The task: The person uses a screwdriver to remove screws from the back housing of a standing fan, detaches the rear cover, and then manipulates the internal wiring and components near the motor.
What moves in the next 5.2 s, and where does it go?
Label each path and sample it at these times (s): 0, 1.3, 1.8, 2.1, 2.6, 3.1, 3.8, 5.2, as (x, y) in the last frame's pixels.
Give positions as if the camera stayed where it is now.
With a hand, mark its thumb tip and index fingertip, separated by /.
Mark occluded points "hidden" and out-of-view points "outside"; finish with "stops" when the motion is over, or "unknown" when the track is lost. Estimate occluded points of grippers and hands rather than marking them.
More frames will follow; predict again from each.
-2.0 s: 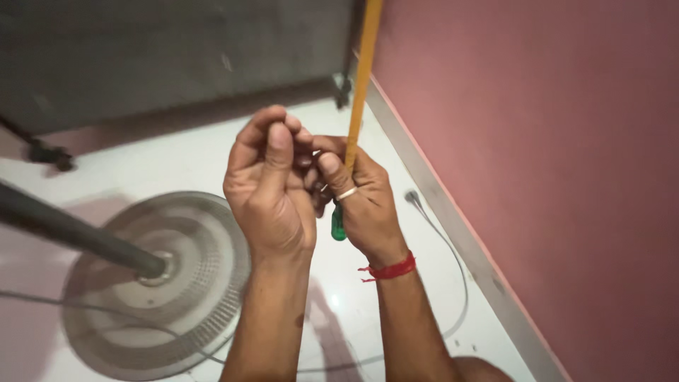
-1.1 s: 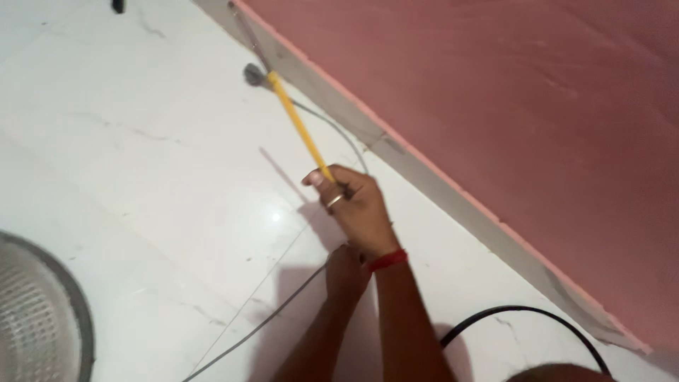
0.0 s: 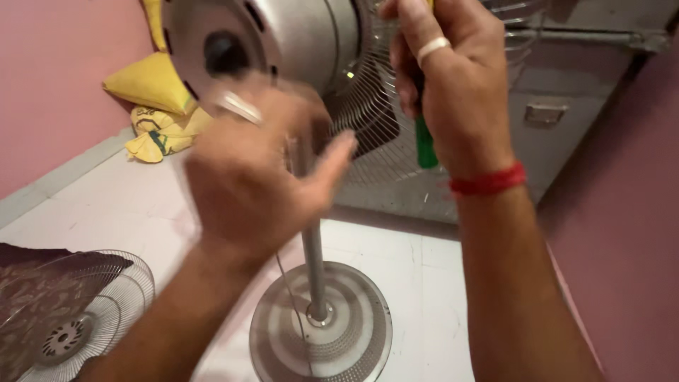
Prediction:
long yellow screwdriver with green handle: (428, 27) hidden (399, 21) (439, 47) (445, 107) (487, 86) (393, 50) (199, 131)
grey fan motor cover: (260, 45) (229, 93) (246, 175) (243, 207) (322, 187) stops
left hand: (335, 157)/(295, 116) (284, 149)/(138, 42) (287, 210)/(175, 174) (282, 252)/(166, 212) (283, 226)/(202, 200) (303, 219)/(282, 200) (304, 187)/(294, 173) (244, 82)/(242, 97)
right hand: (417, 6)/(391, 31) outside/(368, 37) (376, 12)/(359, 14) (428, 82)/(381, 90) (419, 144)/(393, 145) (444, 152)/(411, 163) (379, 114)/(366, 130) (155, 167)/(123, 210)

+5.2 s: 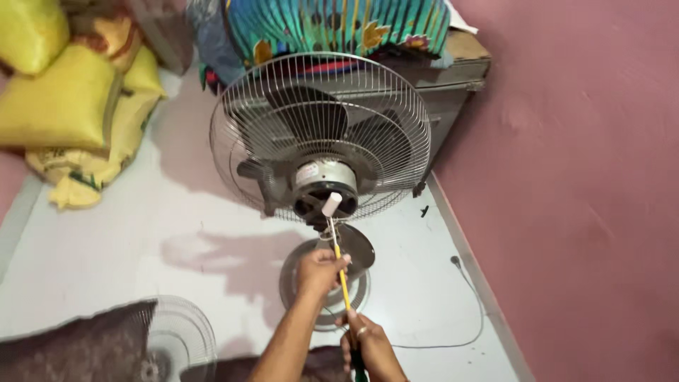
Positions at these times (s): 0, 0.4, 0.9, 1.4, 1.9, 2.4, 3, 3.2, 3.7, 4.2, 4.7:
long yellow screwdriver with green handle: (344, 286) (335, 278) (361, 281) (345, 279) (343, 284) (324, 275) (338, 290) (339, 300) outside outside outside
left hand: (347, 256)/(341, 258) (328, 208)/(312, 194) (341, 187)/(330, 178) (334, 226)/(336, 229) (335, 235)/(343, 232) (322, 230)/(328, 226) (340, 248)/(343, 244) (343, 252)/(347, 245) (417, 302)/(447, 291) (378, 306)/(414, 266) outside
right hand: (350, 312)/(337, 327) (337, 307)/(324, 321) (364, 301)/(351, 307) (351, 297)/(341, 303) (344, 303)/(333, 310) (330, 298)/(331, 293) (341, 308)/(334, 303) (353, 308)/(348, 294) outside/(567, 329) unknown

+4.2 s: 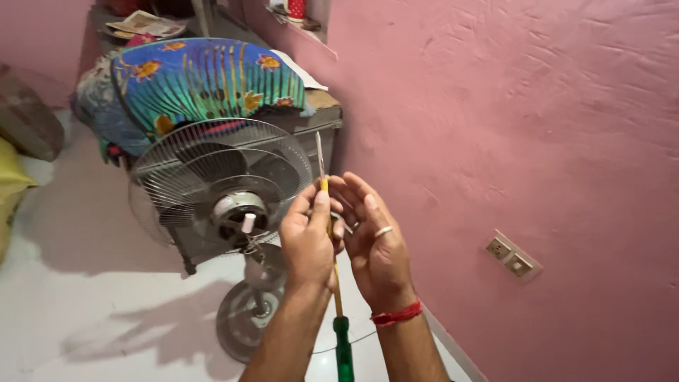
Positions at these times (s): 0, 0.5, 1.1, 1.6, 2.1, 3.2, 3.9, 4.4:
long yellow screwdriver with green handle: (333, 260) (111, 237) outside outside outside (27, 30) outside outside
left hand: (320, 194)/(326, 182) (69, 166)/(83, 145) outside outside outside (16, 3)/(23, 1) outside outside
right hand: (369, 197)/(345, 176) (112, 176)/(100, 138) outside outside outside (74, 71)/(72, 70) outside outside

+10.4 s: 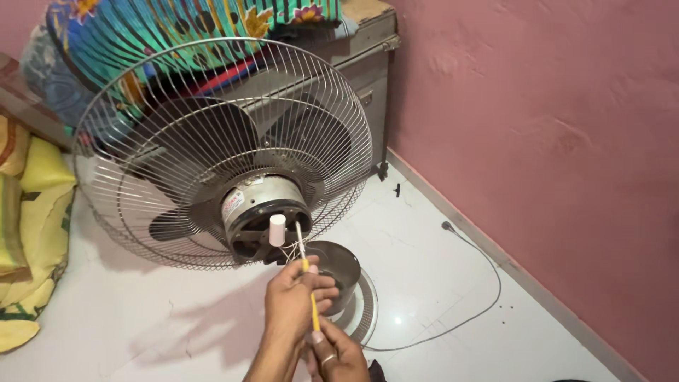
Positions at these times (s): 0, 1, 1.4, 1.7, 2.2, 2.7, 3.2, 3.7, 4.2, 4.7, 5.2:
long yellow screwdriver with green handle: (314, 308) (319, 297) (321, 297) (320, 293) (322, 295) (326, 294) (324, 300) (326, 299) (338, 303) (340, 300) (337, 295)
left hand: (310, 262)/(316, 255) (302, 241)/(309, 241) (302, 240)/(308, 242) (302, 242)/(308, 243) (307, 239)/(311, 242) (308, 239)/(314, 244) (310, 240)/(316, 247) (313, 245)/(315, 247) (325, 249)/(328, 252) stops
right hand: (315, 331)/(307, 313) (321, 318)/(319, 301) (321, 319)/(322, 300) (322, 318)/(322, 300) (325, 316)/(324, 299) (329, 316)/(327, 298) (325, 315)/(323, 296) (318, 306)/(312, 299) (341, 323)/(328, 317) (344, 320)/(333, 314) (344, 318)/(334, 314)

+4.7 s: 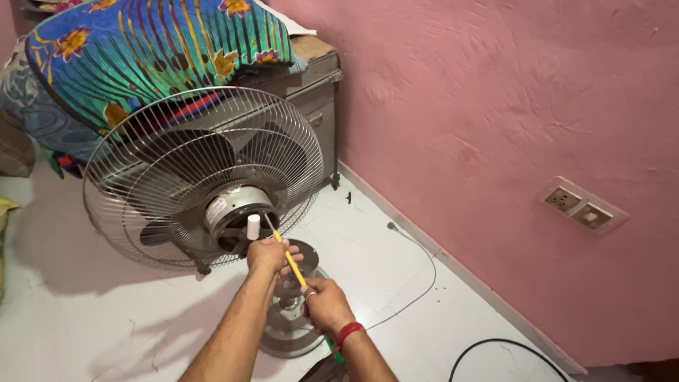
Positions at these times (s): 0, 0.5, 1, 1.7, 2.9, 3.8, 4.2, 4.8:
long yellow screwdriver with green handle: (299, 276) (297, 272) (299, 277) (298, 276) (301, 270) (305, 272) (306, 269) (315, 266)
left hand: (284, 240)/(287, 241) (285, 239)/(287, 240) (283, 240)/(285, 242) (278, 239)/(284, 238) (247, 225)/(247, 197) (246, 229)/(251, 203) (248, 234)/(250, 203) (251, 222)/(258, 201)
right hand: (303, 286)/(294, 285) (303, 285)/(295, 285) (303, 288)/(300, 279) (306, 289)/(298, 290) (318, 290)/(306, 284) (318, 290)/(311, 283) (319, 285)/(311, 276) (330, 287)/(325, 280)

